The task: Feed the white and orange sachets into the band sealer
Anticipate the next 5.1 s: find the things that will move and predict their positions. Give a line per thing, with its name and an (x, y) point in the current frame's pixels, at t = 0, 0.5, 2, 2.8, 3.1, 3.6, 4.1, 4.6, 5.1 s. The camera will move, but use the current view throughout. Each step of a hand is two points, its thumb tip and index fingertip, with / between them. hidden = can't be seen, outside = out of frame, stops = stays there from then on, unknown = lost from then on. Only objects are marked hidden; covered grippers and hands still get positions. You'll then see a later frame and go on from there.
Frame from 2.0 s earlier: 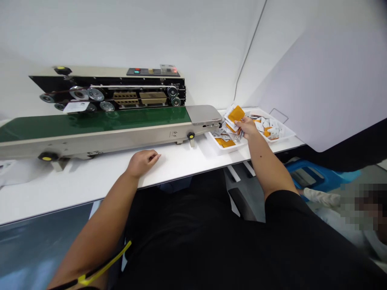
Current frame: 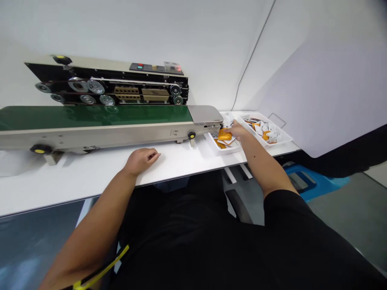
bunch of white and orange sachets: (226, 129) (243, 105) (164, 157) (166, 158) (167, 154) (165, 156) (166, 158) (174, 153) (174, 154)
white printed sachet: hidden hidden (158, 156) (160, 159) (161, 155) (162, 156) (163, 150) (190, 118) (187, 98)
left hand: (159, 154)/(156, 158) (160, 155)/(157, 158) (155, 164)/(165, 154) (155, 166)/(165, 154) (156, 159)/(164, 150) (158, 156)/(164, 152) (153, 154)/(158, 150) (167, 163)/(169, 148) (166, 160)/(169, 151)
right hand: (222, 131)/(227, 124) (227, 117)/(234, 105) (168, 158)/(161, 154) (171, 161)/(161, 155) (172, 157)/(162, 151) (171, 154)/(163, 151) (173, 149)/(169, 145) (187, 123)/(189, 120) (188, 102)/(190, 102)

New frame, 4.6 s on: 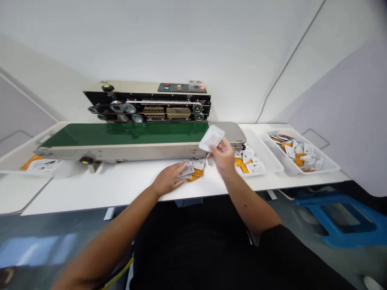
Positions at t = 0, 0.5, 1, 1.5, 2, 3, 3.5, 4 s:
bunch of white and orange sachets: (192, 170) (192, 171) (192, 171) (192, 171) (189, 165) (172, 154) stops
white printed sachet: (212, 139) (210, 116) (207, 116) (191, 117) stops
white printed sachet: hidden hidden hidden hidden (200, 157) (204, 112) (185, 118) (185, 118)
white printed sachet: hidden hidden hidden hidden hidden hidden (201, 166) (206, 174)
left hand: (185, 180)/(188, 165) (184, 177)/(187, 167) (184, 176)/(187, 169) (183, 176)/(185, 168) (183, 166)/(187, 165) (186, 138)/(187, 135) (184, 157)/(180, 158) (197, 168)/(199, 167)
right hand: (207, 145)/(209, 139) (210, 119)/(212, 119) (211, 117)/(210, 114) (205, 131)/(199, 124) (197, 158)/(191, 153) (207, 115)/(207, 115) (199, 160)/(193, 157) (205, 175)/(199, 174)

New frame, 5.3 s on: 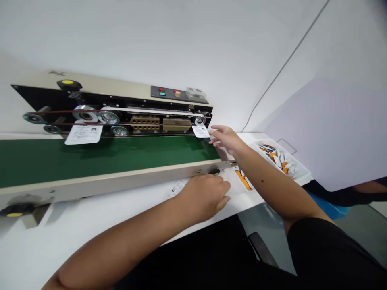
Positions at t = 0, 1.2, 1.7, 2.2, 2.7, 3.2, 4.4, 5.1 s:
white printed sachet: (201, 131) (144, 132) (144, 132) (144, 132) (144, 132) hidden hidden hidden
orange sachet: hidden (221, 178) (225, 167) (211, 132) (215, 130) (197, 131) stops
left hand: (225, 198)/(220, 196) (218, 174)/(216, 178) (221, 168)/(218, 166) (216, 205)/(214, 195) (211, 205)/(212, 193) (204, 199)/(207, 188) (215, 162)/(221, 156) (224, 178)/(234, 175)
right hand: (210, 132)/(212, 130) (220, 193)/(217, 186) (233, 169)/(232, 169) (218, 133)/(216, 136) (223, 134)/(219, 136) (208, 149)/(206, 143) (237, 184)/(223, 183) (237, 161)/(238, 155)

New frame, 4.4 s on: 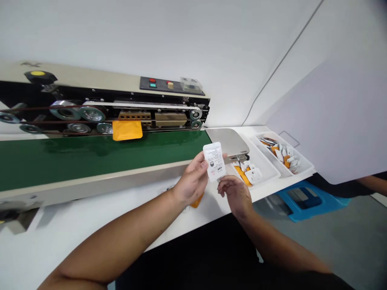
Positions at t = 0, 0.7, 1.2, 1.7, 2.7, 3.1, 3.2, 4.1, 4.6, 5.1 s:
white printed sachet: (214, 160) (218, 168) (198, 125) (50, 135) (50, 135) (50, 135) (50, 135) (50, 135) hidden hidden
orange sachet: hidden hidden hidden hidden (216, 154) (221, 129) (217, 128) (196, 125) (169, 128) (169, 128)
left hand: (210, 161)/(217, 153) (220, 178)/(231, 174) (209, 200)/(210, 190) unknown
right hand: (235, 182)/(221, 181) (234, 158)/(236, 151) (204, 125)/(210, 123) (214, 192)/(212, 189) (226, 159)/(229, 159) (228, 136)/(231, 137) (226, 131)/(226, 132) (212, 127)/(205, 121) unknown

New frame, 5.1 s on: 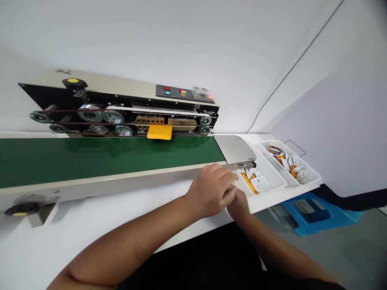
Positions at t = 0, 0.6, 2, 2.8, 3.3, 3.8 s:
white printed sachet: hidden (232, 178) (198, 133) stops
white sachet with red print: hidden hidden (224, 172) (211, 130) (192, 132) (192, 132)
left hand: (236, 192)/(240, 185) (227, 169)/(226, 172) (220, 162)/(218, 165) (239, 192)/(234, 191) (258, 248)/(241, 240) (247, 218)/(244, 206)

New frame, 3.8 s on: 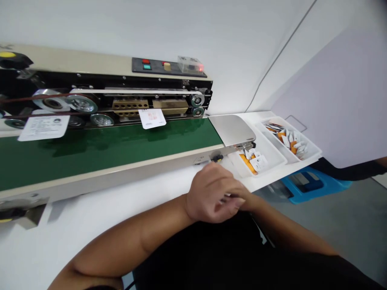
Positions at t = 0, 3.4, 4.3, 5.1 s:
bunch of white and orange sachets: hidden (257, 158) (293, 111) (230, 156)
left hand: (247, 206)/(243, 194) (224, 189)/(223, 192) (230, 190)/(227, 192) (235, 205)/(234, 198)
right hand: (221, 195)/(224, 195) (248, 147)/(249, 142) (290, 113)/(294, 112) unknown

